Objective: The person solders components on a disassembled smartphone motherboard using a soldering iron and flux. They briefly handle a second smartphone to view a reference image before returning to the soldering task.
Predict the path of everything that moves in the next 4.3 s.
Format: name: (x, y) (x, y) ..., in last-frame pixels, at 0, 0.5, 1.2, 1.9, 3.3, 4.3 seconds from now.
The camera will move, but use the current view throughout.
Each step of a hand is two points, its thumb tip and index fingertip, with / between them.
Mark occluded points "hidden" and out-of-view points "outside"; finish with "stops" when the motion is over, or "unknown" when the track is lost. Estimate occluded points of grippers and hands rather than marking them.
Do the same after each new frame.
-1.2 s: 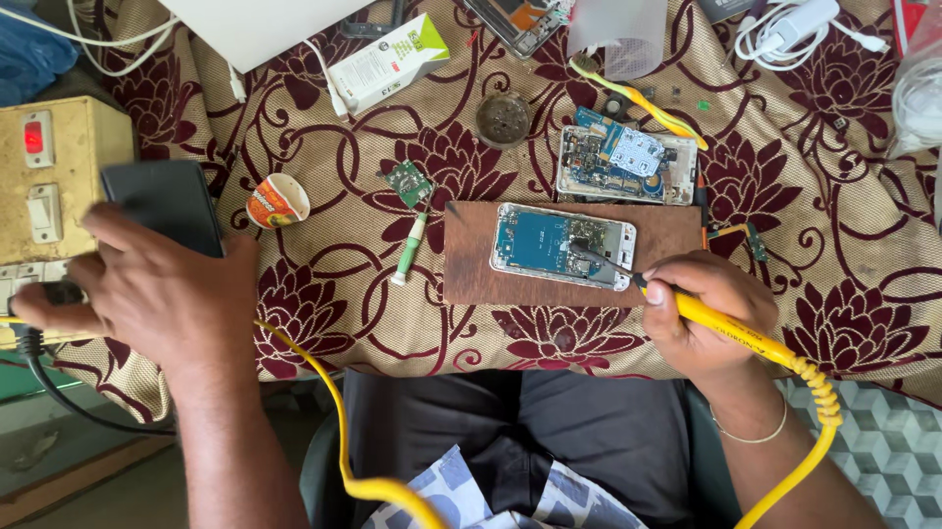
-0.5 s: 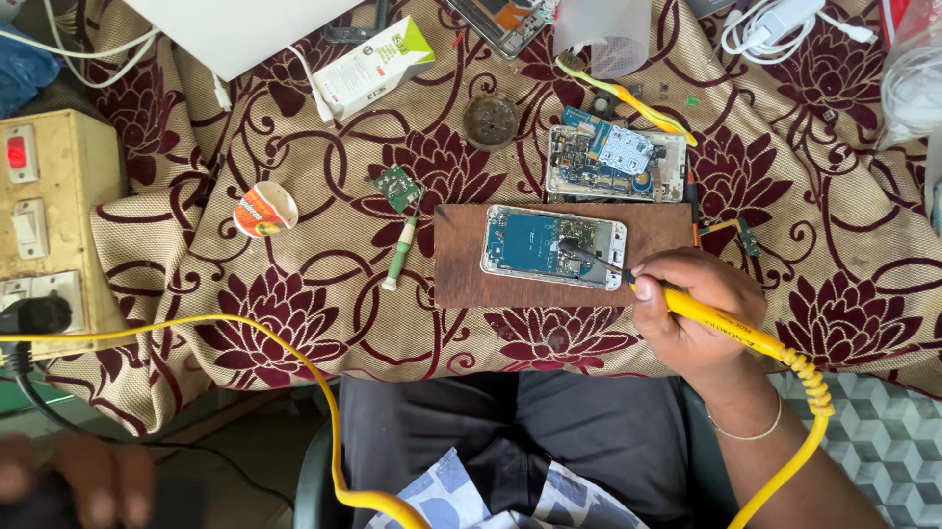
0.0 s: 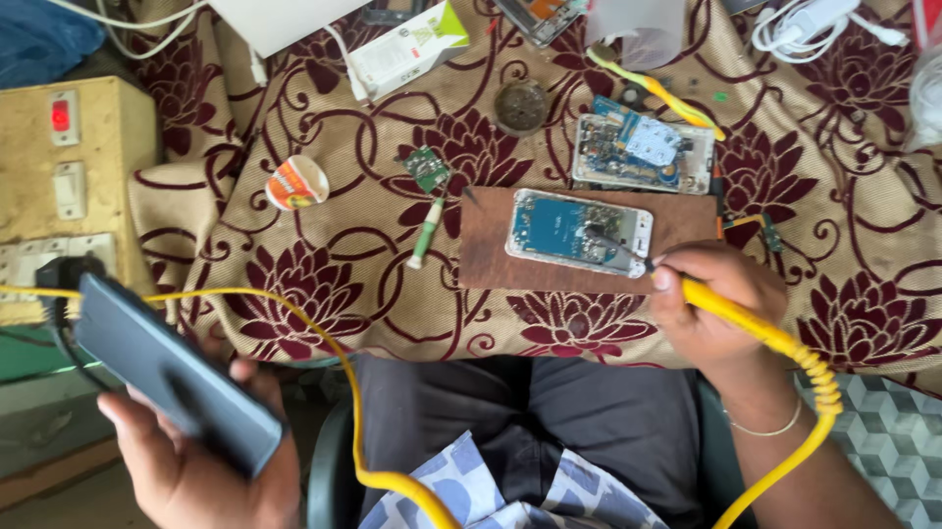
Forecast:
black smartphone: (180, 375) (109, 267) (122, 237) (199, 274) (294, 287) (270, 257)
left hand: (102, 414)/(151, 364) (270, 369)/(68, 284) (310, 358)/(79, 260) (288, 352)/(153, 271) (127, 316)/(255, 231) (256, 313)/(208, 237)

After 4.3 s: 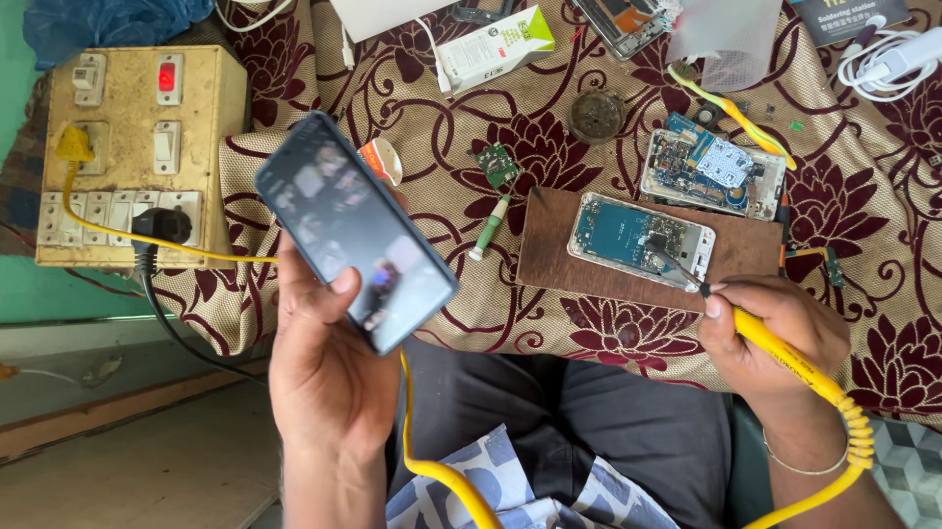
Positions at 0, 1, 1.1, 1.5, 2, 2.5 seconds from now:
black smartphone: (356, 232) (300, 204) (306, 200) (319, 203) stops
yellow soldering iron: (748, 326) (747, 337) (746, 337) (737, 335) (690, 349) (670, 339)
left hand: (346, 279)/(305, 207) (248, 169)/(244, 166) (278, 189)/(253, 176) (540, 452)/(527, 438) (696, 409)/(722, 383) (652, 353)/(669, 337)
right hand: (707, 289)/(737, 291) (702, 300)/(729, 296) (702, 298)/(729, 296) (689, 298)/(722, 292) (645, 327)/(679, 313) (670, 351)/(702, 315)

